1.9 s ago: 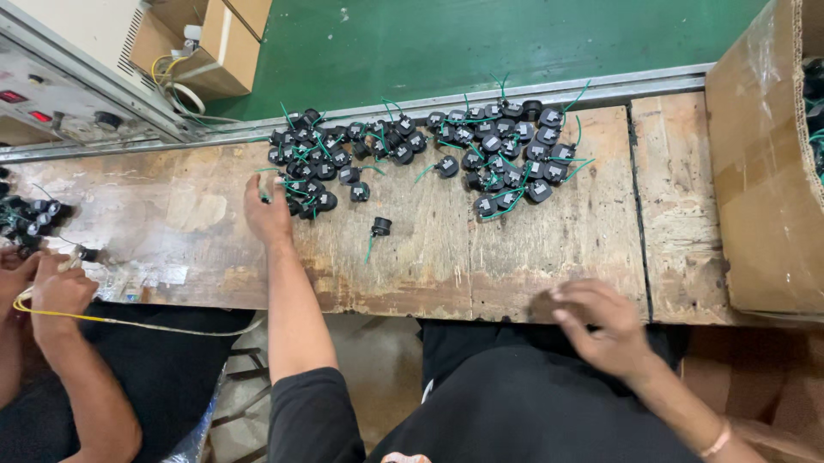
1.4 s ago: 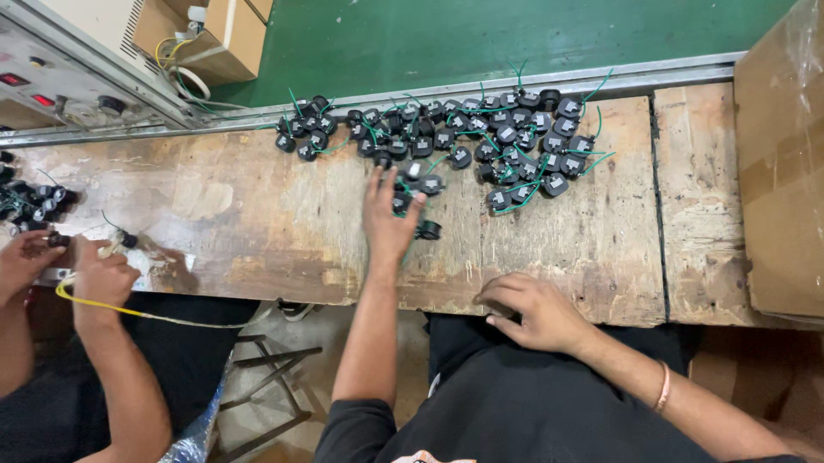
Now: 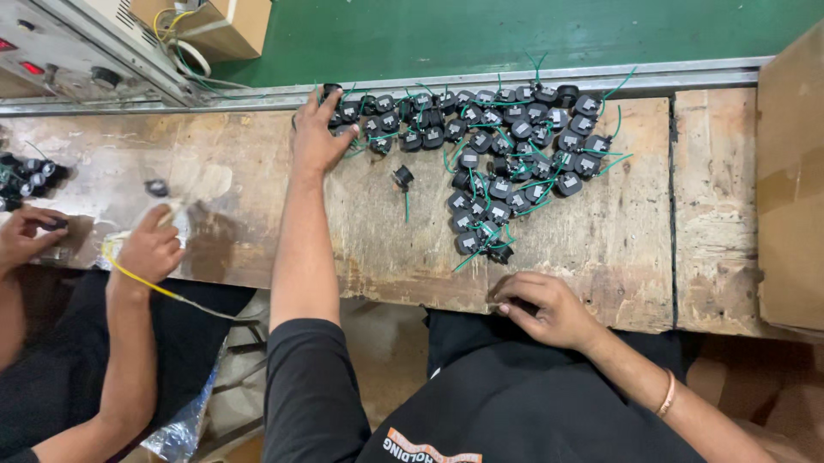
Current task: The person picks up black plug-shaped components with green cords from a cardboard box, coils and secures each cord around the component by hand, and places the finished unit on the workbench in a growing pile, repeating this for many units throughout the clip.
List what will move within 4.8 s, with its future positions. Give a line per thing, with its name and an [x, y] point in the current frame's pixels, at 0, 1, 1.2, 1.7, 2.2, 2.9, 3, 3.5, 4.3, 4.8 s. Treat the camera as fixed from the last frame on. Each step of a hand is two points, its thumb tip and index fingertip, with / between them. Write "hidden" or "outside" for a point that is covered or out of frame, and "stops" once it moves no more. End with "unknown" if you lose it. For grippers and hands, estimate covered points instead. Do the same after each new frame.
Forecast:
bunch of black components with green cords: [345, 116] [385, 161] stops
black component with green cord: [331, 93] [329, 91] [308, 89] hidden hidden [399, 69] stops
black component with green cord: hidden [260, 113] [260, 113] [260, 113] [345, 137] [462, 254] [528, 286] [523, 291] [546, 311] [537, 303]
left hand: [358, 129]/[337, 88] [342, 96]/[326, 68] [325, 86]/[301, 70] [278, 113]/[233, 107] [340, 145]/[337, 136] [439, 247]/[449, 248] [499, 262]/[516, 251] [507, 301]/[497, 289] [366, 228]/[349, 212] [392, 220]/[382, 199]
right hand: [505, 307]/[498, 300] [512, 304]/[511, 300] [510, 303]/[506, 299] [515, 305]/[510, 301] [508, 304]/[505, 299] [517, 298]/[520, 248] [510, 303]/[510, 262] [512, 310]/[507, 281] [519, 317]/[521, 281] [517, 311]/[509, 290]

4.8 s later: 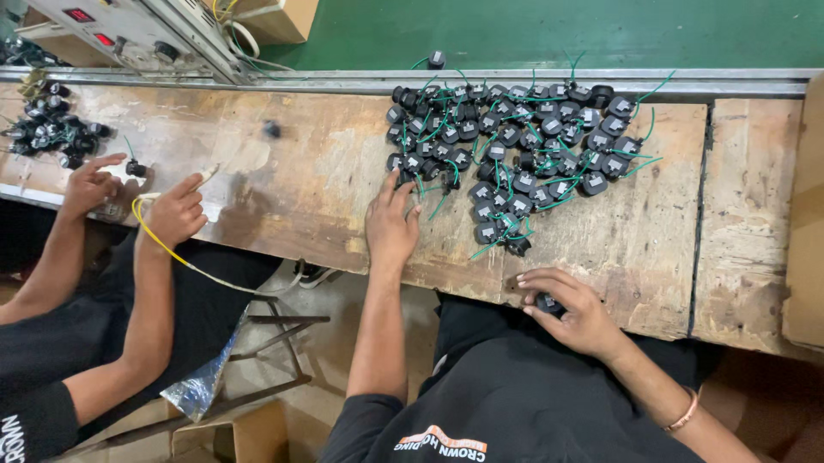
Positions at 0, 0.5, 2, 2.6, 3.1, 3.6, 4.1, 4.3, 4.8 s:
black component with green cord: [403, 179] [436, 234] [554, 296] [561, 286] hidden hidden hidden hidden hidden
black component with green cord: hidden [393, 165] [393, 165] [388, 194] [557, 298] [545, 302] [566, 305] [575, 298] [565, 302]
black component with green cord: hidden hidden [408, 173] [408, 173] [408, 173] [408, 173] [406, 180] [399, 195] [545, 290]
left hand: [414, 209]/[406, 187] [424, 222]/[425, 216] [403, 191]/[390, 175] [382, 195]/[376, 184] [554, 286]/[558, 281] [538, 294]/[522, 281] [407, 201]/[406, 184] [389, 191]/[392, 183] [546, 274]/[551, 267]
right hand: [529, 310]/[523, 287] [533, 302]/[530, 267] [538, 299]/[529, 290] [536, 292]/[535, 276] [532, 310]/[533, 284] [525, 309]/[534, 288] [529, 310]/[536, 291] [535, 303]/[539, 276] [529, 309]/[535, 272]

